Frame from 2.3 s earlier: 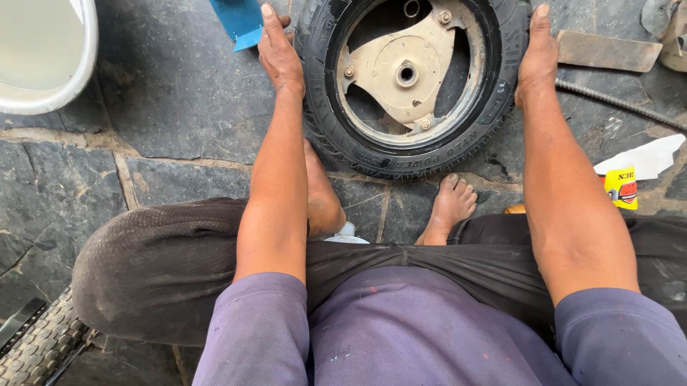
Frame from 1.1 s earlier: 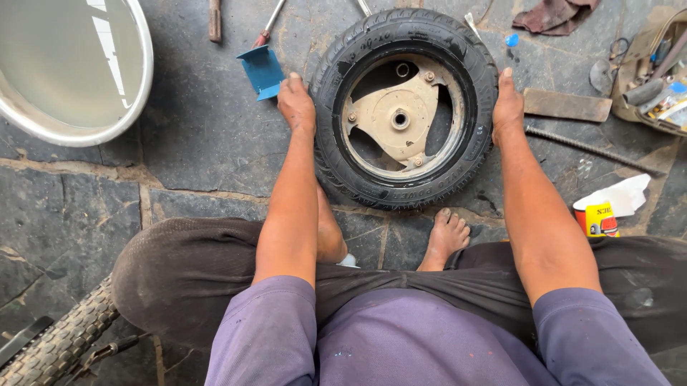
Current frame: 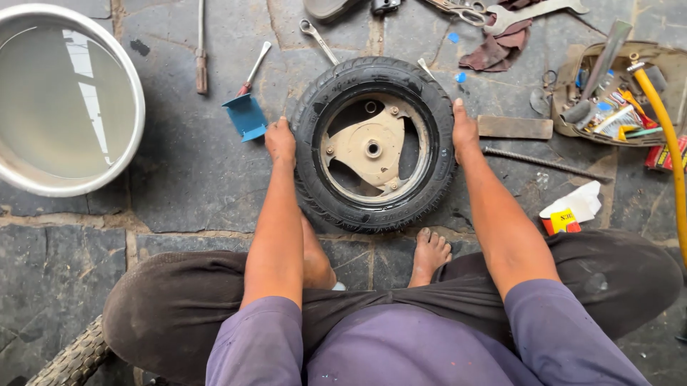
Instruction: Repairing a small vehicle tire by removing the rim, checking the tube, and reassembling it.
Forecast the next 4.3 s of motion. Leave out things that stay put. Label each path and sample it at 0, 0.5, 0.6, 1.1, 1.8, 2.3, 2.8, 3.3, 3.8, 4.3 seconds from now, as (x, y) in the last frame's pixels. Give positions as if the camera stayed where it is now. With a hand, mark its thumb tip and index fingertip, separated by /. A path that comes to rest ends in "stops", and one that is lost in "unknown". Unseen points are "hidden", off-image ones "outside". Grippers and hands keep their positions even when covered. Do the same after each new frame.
black tire with cream rim: (374, 145) (370, 144) (368, 143) (398, 157) (484, 112) (537, 103) (601, 95) (555, 118) (533, 127) (530, 129)
left hand: (282, 117)/(284, 122) (279, 116)/(285, 126) (278, 114)/(283, 126) (311, 84)/(311, 103) (499, 178)/(496, 136) (503, 239)/(505, 229) (472, 215)/(470, 200) (449, 199)/(452, 195) (449, 199)/(453, 197) (465, 201)/(460, 195)
right hand: (459, 100)/(448, 110) (449, 102)/(451, 112) (424, 110)/(440, 102) (330, 145)/(354, 125) (538, 74)/(578, 37) (676, 37)/(663, 34) outside outside (677, 20)/(667, 33) (647, 30)/(652, 34)

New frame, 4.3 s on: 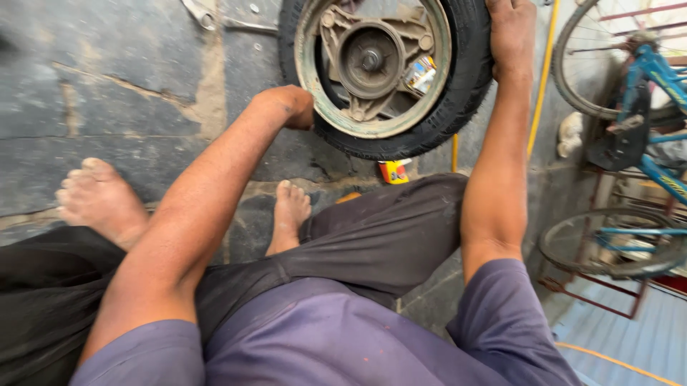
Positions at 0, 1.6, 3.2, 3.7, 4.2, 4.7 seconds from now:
black tire with cream rim: (384, 58) (225, 62) (282, 68) (266, 12) stops
left hand: (308, 121)/(302, 113) outside unknown
right hand: outside/(490, 2) (347, 13)/outside outside outside (434, 47)/(435, 55) (444, 52)/(448, 66)

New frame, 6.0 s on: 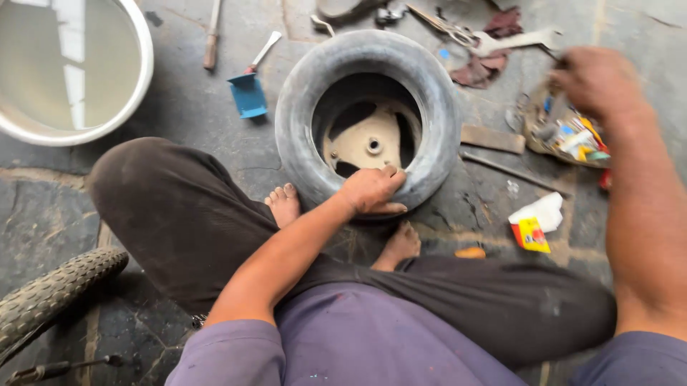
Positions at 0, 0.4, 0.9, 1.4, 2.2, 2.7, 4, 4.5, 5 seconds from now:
grey inflated inner tube: (367, 122) (354, 124) (355, 123) (357, 123) (361, 122) (364, 123) (359, 127) (355, 132) (360, 127)
small metal valve tool: (556, 58) (411, 145) (375, 172) (376, 177) (376, 174) (375, 169) hidden hidden hidden
left hand: (400, 207)/(395, 177) (371, 187)/(373, 174) (371, 184)/(376, 176) (370, 184)/(376, 176) (376, 177)/(377, 173) (377, 177)/(378, 173) (374, 173)/(377, 172) (366, 170)/(371, 170) (374, 172)/(371, 166)
right hand: (554, 75)/(563, 72) (415, 145)/(416, 134) (376, 168)/(381, 161) (381, 174)/(386, 167) (373, 176)/(387, 171) (386, 171)/(383, 167) (374, 167)/(378, 160) (374, 170)/(374, 162) (376, 165)/(377, 154)

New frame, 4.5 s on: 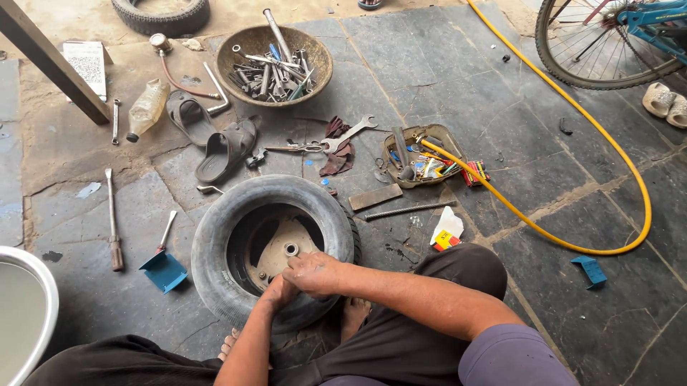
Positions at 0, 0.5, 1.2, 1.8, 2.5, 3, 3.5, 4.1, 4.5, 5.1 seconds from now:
grey inflated inner tube: (273, 253) (272, 250) (293, 245) (294, 246) (285, 241) (290, 244) (287, 244) (287, 245) (269, 247) (273, 242)
left hand: (299, 280)/(304, 278) (304, 281)/(300, 276) (317, 280)/(317, 274) (320, 287)/(317, 280) (317, 287)/(318, 280) (319, 289)/(318, 279) (317, 289)/(320, 281) (317, 290)/(320, 281) (304, 292)/(305, 283) (308, 288)/(309, 278)
right hand: (298, 282)/(295, 275) (298, 277)/(295, 267) (308, 282)/(312, 272) (318, 286)/(321, 277) (313, 285)/(317, 275) (318, 283)/(317, 274) (321, 284)/(316, 277) (321, 284)/(315, 276) (309, 286)/(302, 280) (316, 279)/(313, 273)

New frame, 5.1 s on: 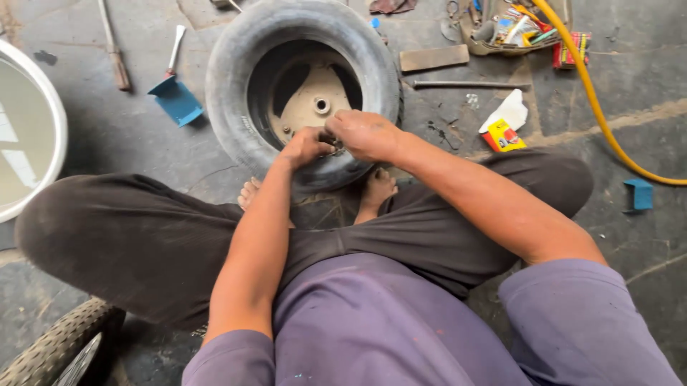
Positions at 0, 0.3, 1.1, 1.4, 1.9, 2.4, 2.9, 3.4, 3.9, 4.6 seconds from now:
small metal valve tool: (331, 138) (340, 140) (336, 137) (337, 140) (335, 137) (342, 144) (350, 139) (349, 134) (334, 133) (336, 132)
right hand: (344, 139)/(342, 132) (357, 142)/(346, 135) (344, 144)/(347, 134) (346, 142)/(347, 131) (355, 143)/(340, 134) (348, 153)/(352, 139) (363, 130)/(362, 124) (358, 132)/(357, 121) (346, 139)/(344, 131) (344, 139)/(347, 129)

